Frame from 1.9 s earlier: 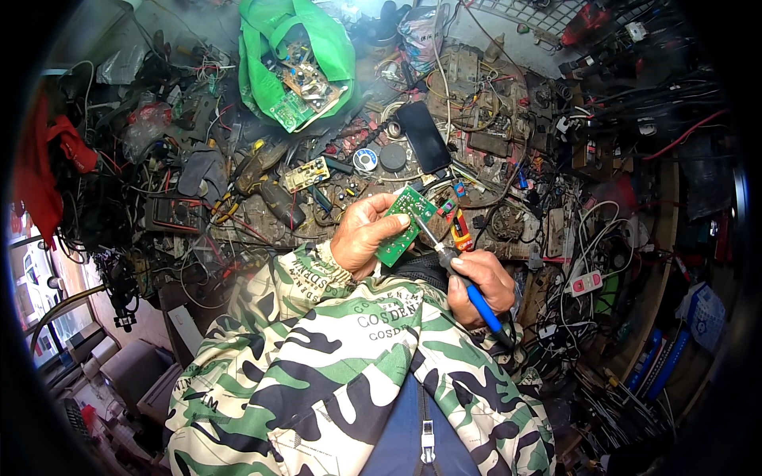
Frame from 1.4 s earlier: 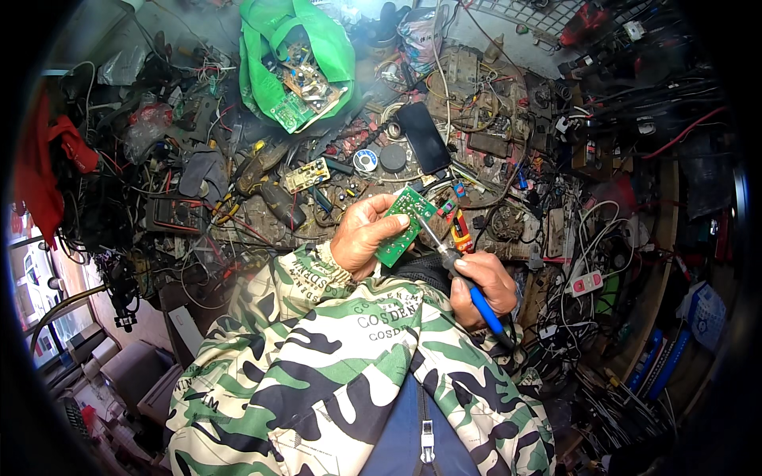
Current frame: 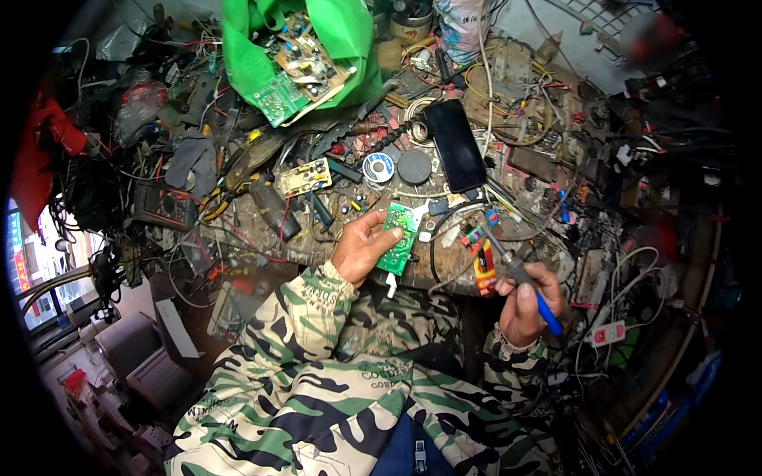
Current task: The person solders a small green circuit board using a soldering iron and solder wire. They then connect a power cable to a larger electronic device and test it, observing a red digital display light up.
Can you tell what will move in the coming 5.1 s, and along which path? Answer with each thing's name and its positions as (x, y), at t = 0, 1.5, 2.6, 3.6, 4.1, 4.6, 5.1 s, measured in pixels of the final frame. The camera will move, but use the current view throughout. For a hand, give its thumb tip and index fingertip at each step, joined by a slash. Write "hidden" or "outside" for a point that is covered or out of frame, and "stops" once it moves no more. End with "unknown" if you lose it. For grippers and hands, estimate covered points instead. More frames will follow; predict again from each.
small green circuit board: (398, 238) (440, 231) stops
blue-handled soldering iron: (530, 289) (529, 180) (523, 211) (516, 196) (520, 196) (510, 187) (507, 183)
left hand: (398, 232)/(402, 220) (400, 299)/(401, 292) (396, 272)/(393, 267) (336, 200)/(334, 191) (382, 188)/(379, 180) (376, 172)/(370, 155) (375, 175)/(370, 173)
right hand: (524, 287)/(525, 264) (513, 163)/(516, 149) (515, 194)/(521, 181) (500, 180)/(508, 167) (504, 178)/(511, 165) (494, 174)/(501, 163) (496, 172)/(503, 160)

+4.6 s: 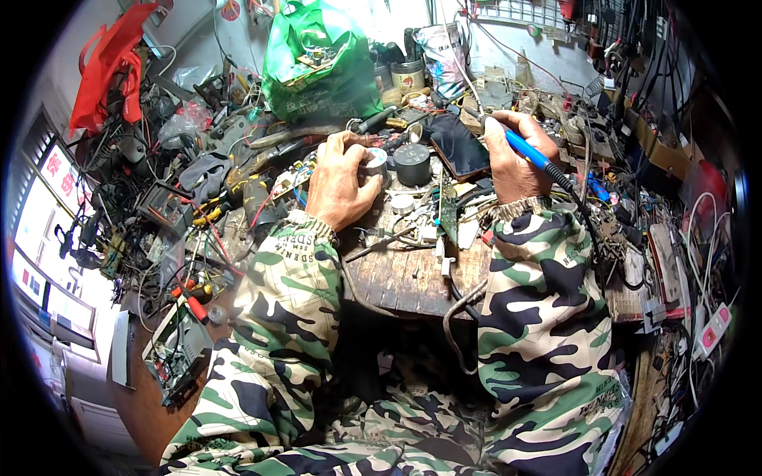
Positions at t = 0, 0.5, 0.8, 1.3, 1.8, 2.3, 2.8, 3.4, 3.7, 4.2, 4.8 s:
small green circuit board: (448, 211) (448, 211) (448, 211) (448, 211) (448, 211) (451, 217) (420, 224) (421, 227) (425, 227) (431, 226) (430, 231)
blue-handled soldering iron: (513, 140) (510, 138) (509, 140) (514, 144) (506, 146) (466, 174) (448, 179) (446, 187) (445, 182) (495, 192) (524, 213)
thin solder wire: hidden hidden hidden hidden hidden (410, 159) (408, 190) (410, 189) (415, 188) (419, 190) (416, 196)
left hand: (374, 181)/(368, 156) (371, 172)/(364, 162) (363, 193)/(357, 188) (365, 215)/(354, 205) (371, 168)/(367, 170) (391, 156)/(404, 147) (403, 192)/(410, 187) (404, 189)/(408, 195) (407, 186)/(413, 196) (411, 184)/(420, 188) (408, 193)/(411, 198)
right hand: (487, 121)/(493, 116) (488, 119)/(494, 114) (489, 122)/(494, 116) (486, 122)/(493, 116) (482, 128)/(490, 119) (461, 193)/(437, 150) (422, 222)/(422, 152) (420, 228)/(418, 156) (419, 219)/(421, 151) (473, 182)/(482, 147) (500, 190)/(498, 180)

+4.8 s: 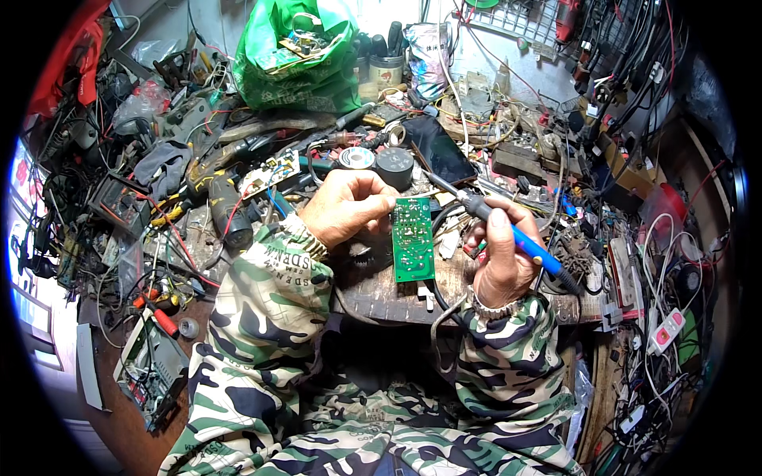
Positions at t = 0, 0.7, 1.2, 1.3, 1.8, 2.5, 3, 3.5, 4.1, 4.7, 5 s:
right hand: (494, 210)/(487, 197) (510, 209)/(496, 213) (507, 210)/(499, 208) (506, 211)/(497, 207) (502, 211)/(495, 210) (498, 212)/(491, 210) stops

